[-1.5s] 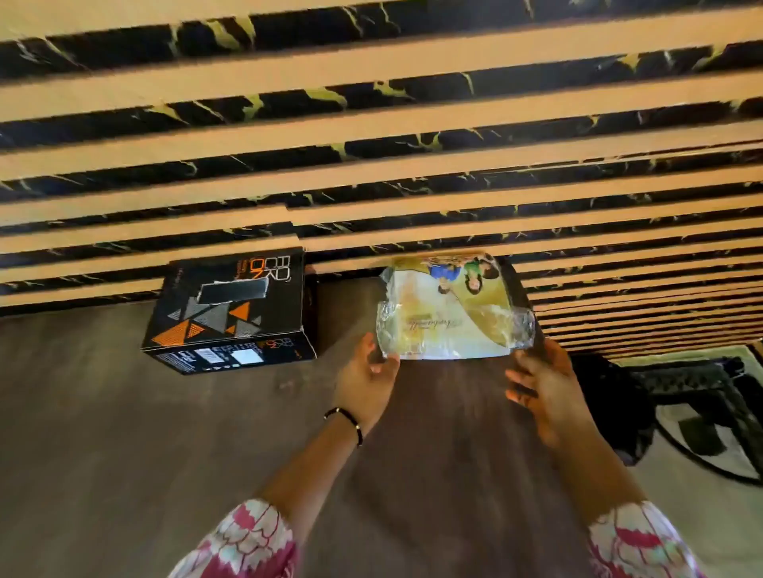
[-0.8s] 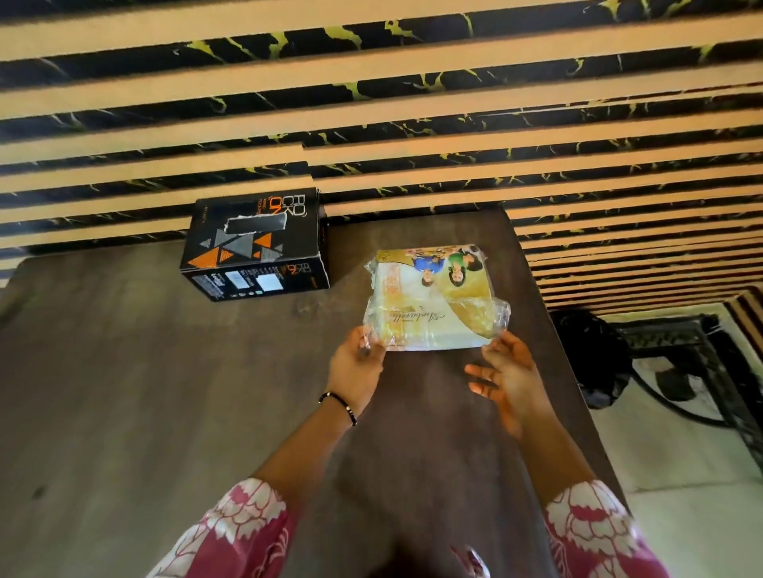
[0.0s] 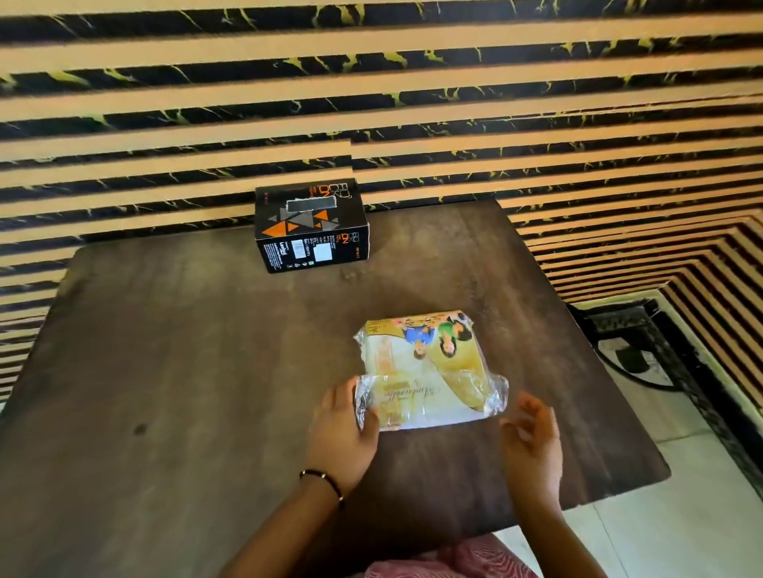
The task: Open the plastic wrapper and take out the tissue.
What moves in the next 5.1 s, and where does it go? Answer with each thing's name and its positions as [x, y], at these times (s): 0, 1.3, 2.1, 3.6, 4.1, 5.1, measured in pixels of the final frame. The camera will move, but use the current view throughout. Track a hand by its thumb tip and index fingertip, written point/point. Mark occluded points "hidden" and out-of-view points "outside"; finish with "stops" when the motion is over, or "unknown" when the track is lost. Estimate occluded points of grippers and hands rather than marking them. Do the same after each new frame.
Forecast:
clear and yellow printed plastic wrapper: [426, 369] [424, 372] [418, 369] [420, 343] [425, 350] [390, 376]
stack of white tissues with orange border: [426, 377] [424, 388] [419, 362] [420, 342] [423, 348] [451, 384]
left hand: [374, 403]/[362, 377] [418, 353]/[408, 347] [414, 343]/[395, 317] [445, 384]/[445, 373] [454, 399]/[456, 397] [298, 359]/[303, 372]
right hand: [505, 419]/[513, 398] [435, 369]/[433, 371] [470, 439]/[441, 406] [449, 388]/[441, 387] [439, 360]/[429, 350] [485, 384]/[475, 352]

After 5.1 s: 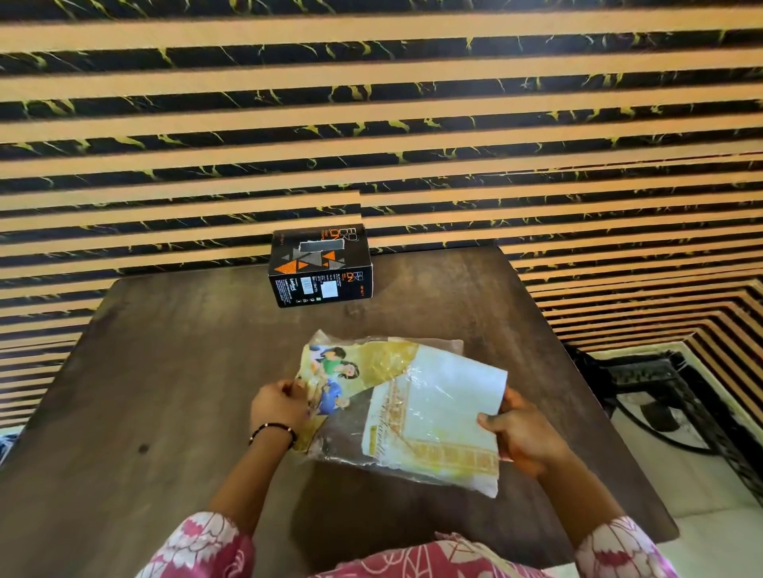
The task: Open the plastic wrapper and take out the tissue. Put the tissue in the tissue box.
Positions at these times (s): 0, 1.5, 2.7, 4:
clear and yellow printed plastic wrapper: [384, 409] [365, 409] [190, 435] [95, 453]
stack of white tissues with orange border: [439, 417] [519, 381] [527, 381] [527, 381]
left hand: [296, 386]/[301, 400] [393, 431]/[360, 398] [178, 516]/[139, 469] [154, 409]/[142, 392]
right hand: [474, 420]/[466, 388] [528, 414]/[523, 415] [201, 517]/[238, 423] [265, 411]/[253, 410]

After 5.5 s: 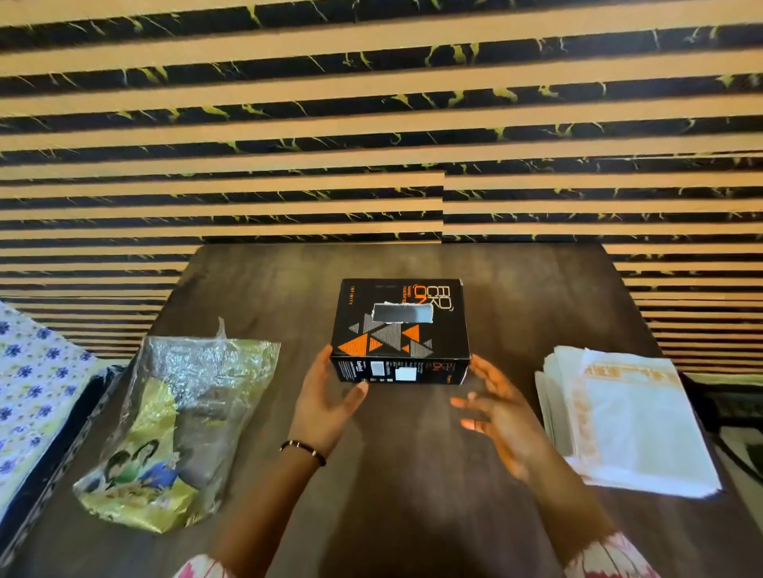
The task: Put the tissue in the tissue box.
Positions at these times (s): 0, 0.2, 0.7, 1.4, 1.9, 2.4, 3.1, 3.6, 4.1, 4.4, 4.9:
black tissue box with orange triangles: [401, 329] [405, 372] [402, 383] [400, 415] [398, 412] [380, 415] [365, 415] stops
left hand: [364, 383]/[329, 345] [358, 421]/[327, 383] [445, 421]/[434, 375] [466, 414]/[444, 358] [464, 405]/[433, 351] [449, 412]/[413, 356] [430, 408]/[398, 353] [458, 477]/[432, 376] [455, 488]/[433, 379] stops
right hand: [463, 397]/[467, 352] [490, 448]/[485, 407] [498, 438]/[477, 405] [484, 380]/[476, 351] [503, 376]/[500, 384] [480, 440]/[498, 397] [460, 446]/[446, 424] [459, 485]/[437, 491] [466, 392]/[458, 374] [450, 353]/[435, 346] [452, 412]/[466, 371]

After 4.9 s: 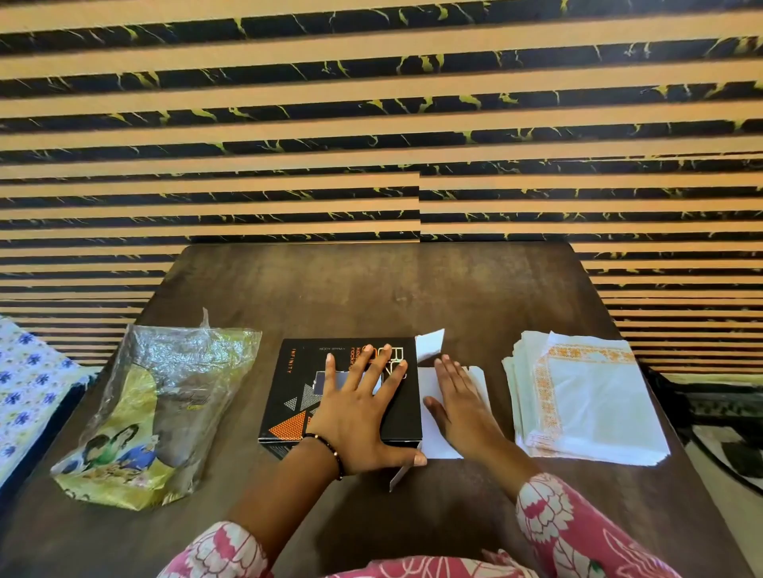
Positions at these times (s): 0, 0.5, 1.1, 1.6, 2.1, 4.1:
left hand: [425, 452]/[404, 354] [422, 446]/[402, 353] [425, 448]/[406, 354] [523, 430]/[511, 369] [532, 487]/[525, 425] [521, 339]/[566, 353]
right hand: [424, 393]/[438, 356] [417, 404]/[439, 359] [517, 415]/[554, 374] [543, 441]/[558, 390] [558, 417]/[554, 378] [648, 398]/[601, 386]

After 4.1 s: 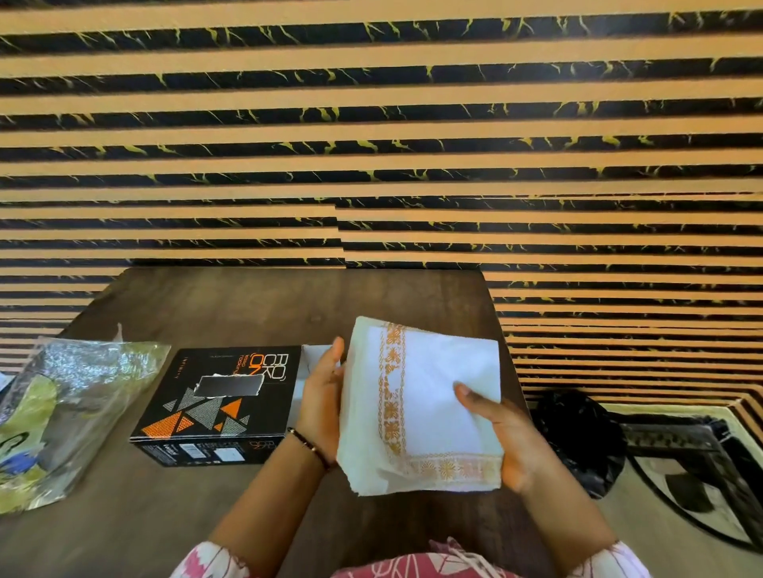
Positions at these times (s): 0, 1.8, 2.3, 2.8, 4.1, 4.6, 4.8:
stack of white tissues with orange border: [423, 408] hidden hidden [338, 390] [329, 413] stops
left hand: [354, 343]/[393, 356] [294, 455]/[292, 367] [293, 456]/[294, 368] [289, 449]/[312, 393] [288, 449]/[307, 387] [287, 451]/[306, 387] [288, 451]/[306, 407]

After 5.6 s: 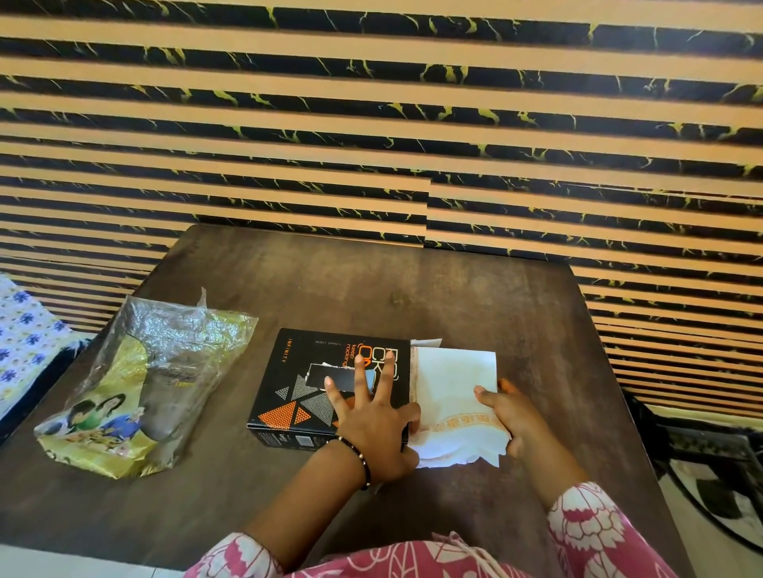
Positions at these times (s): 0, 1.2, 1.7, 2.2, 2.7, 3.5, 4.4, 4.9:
stack of white tissues with orange border: [454, 405] [438, 404] [431, 405] [421, 397] [347, 378] [336, 377] stops
left hand: [410, 447]/[412, 426] [415, 449]/[424, 375] [413, 446]/[401, 362] [415, 448]/[401, 364] [414, 446]/[402, 362] [411, 449]/[400, 369] [416, 452]/[392, 458] [418, 434]/[436, 399]
right hand: [473, 390]/[474, 383] [454, 398]/[453, 392] [440, 417]/[450, 405] [429, 418]/[430, 409] [421, 423]/[407, 409] [443, 440]/[423, 424] [434, 376]/[423, 368] [451, 415]/[435, 402]

